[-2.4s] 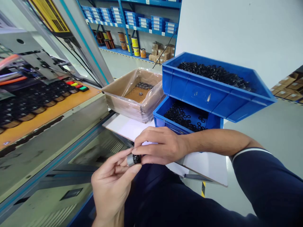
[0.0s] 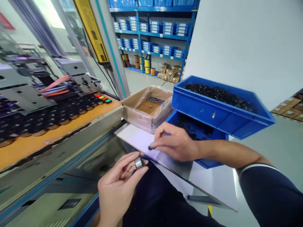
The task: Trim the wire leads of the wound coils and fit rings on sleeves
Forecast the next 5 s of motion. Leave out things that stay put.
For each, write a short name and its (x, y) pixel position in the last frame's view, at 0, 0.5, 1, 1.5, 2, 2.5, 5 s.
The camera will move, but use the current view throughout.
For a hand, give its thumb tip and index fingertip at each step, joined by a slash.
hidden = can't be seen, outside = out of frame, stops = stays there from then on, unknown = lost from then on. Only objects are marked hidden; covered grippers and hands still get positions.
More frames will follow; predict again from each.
silver metal sleeve: (138, 163) (146, 161) (146, 166) (141, 196) hidden hidden hidden
black plastic ring: (135, 165) (143, 163) hidden hidden hidden hidden hidden
black plastic ring: (151, 148) (153, 158) (153, 164) (145, 190) hidden hidden hidden
left hand: (146, 165)/(139, 154) (152, 163)/(145, 150) (154, 169)/(146, 154) (150, 194)/(138, 180) unknown
right hand: (155, 146)/(150, 146) (156, 161)/(153, 155) (157, 171)/(155, 158) (150, 215)/(145, 194) unknown

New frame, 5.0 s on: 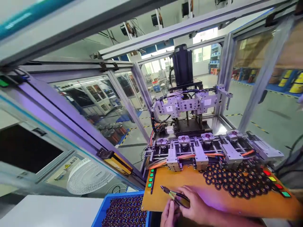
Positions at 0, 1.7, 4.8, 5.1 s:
wire cutters: (174, 196) (178, 140) (195, 133) (189, 131)
left hand: (172, 200)/(177, 193) (179, 187)/(178, 185) (175, 174)/(170, 160) (179, 185)/(177, 181)
right hand: (182, 206)/(175, 193) (184, 140)/(178, 140) (191, 136)/(194, 138) (185, 135)/(189, 136)

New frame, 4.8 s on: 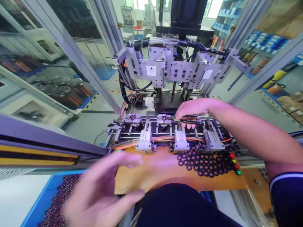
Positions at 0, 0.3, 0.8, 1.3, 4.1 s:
wire cutters: (186, 120) (177, 115) (175, 115) (209, 113) (195, 166)
left hand: (142, 182)/(136, 161) (148, 173)/(147, 168) (147, 171)/(146, 168) (149, 172)/(146, 167) (156, 176)/(152, 171)
right hand: (177, 121)/(180, 125) (167, 118)/(173, 120) (165, 118)/(169, 120) (198, 114)/(205, 115) (207, 180)/(190, 161)

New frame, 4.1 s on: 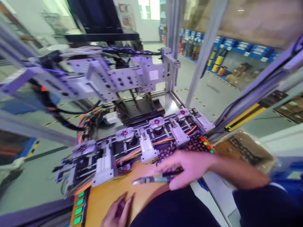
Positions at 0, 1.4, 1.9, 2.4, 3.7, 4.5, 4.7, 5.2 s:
wire cutters: (155, 179) hidden hidden hidden (147, 182) stops
copper wound coil: (81, 148) (84, 146) (69, 151) (108, 212) (114, 200) stops
copper wound coil: (124, 133) (127, 131) (125, 133) hidden (123, 194) stops
copper wound coil: (157, 122) hidden hidden hidden (158, 120) (111, 213) stops
copper wound coil: (182, 113) hidden hidden hidden (182, 113) (125, 207) (123, 206) (123, 206)
left hand: (135, 201)/(132, 195) (88, 153)/(84, 148) (76, 156)/(73, 152) (112, 212)/(108, 218) (161, 124)/(158, 122) (115, 216)/(115, 214) (115, 215)/(112, 216) (117, 226)/(111, 226)
right hand: (169, 188)/(154, 173) (127, 137)/(129, 136) (122, 141)/(126, 139) unknown

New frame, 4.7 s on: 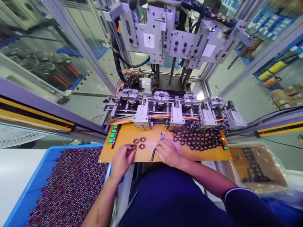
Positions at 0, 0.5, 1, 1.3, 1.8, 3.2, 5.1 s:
metal sleeve with black rings: hidden hidden (152, 153) (141, 145) (127, 86) (129, 90) (130, 92)
left hand: (135, 150)/(133, 149) (141, 154)/(137, 151) (152, 156)/(154, 147) (140, 151)/(138, 142) (145, 149)/(132, 135) (145, 151)/(134, 139) (146, 137)/(142, 122)
right hand: (156, 150)/(156, 150) (172, 144)/(168, 146) (155, 157)/(152, 155) (144, 146)/(140, 147) (128, 91)/(127, 93) (133, 94)/(129, 97) (184, 145)/(180, 147)

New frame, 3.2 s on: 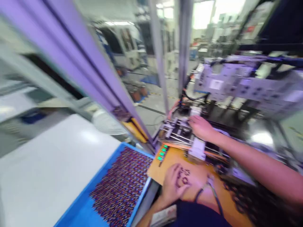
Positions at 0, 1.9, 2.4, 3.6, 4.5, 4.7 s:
metal sleeve with black rings: hidden (240, 200) (228, 213) (218, 130) stops
metal sleeve with black rings: hidden hidden hidden (231, 183) (231, 183) (240, 193)
left hand: (188, 185)/(181, 167) (202, 177)/(200, 158) (225, 217)/(225, 202) (181, 171)/(175, 159) (180, 172)/(175, 161) (185, 179)/(183, 167)
right hand: (192, 126)/(187, 126) (240, 207)/(233, 205) (236, 226)/(233, 222) (219, 132)/(217, 134) (247, 155)/(232, 146) (247, 202)/(235, 194)

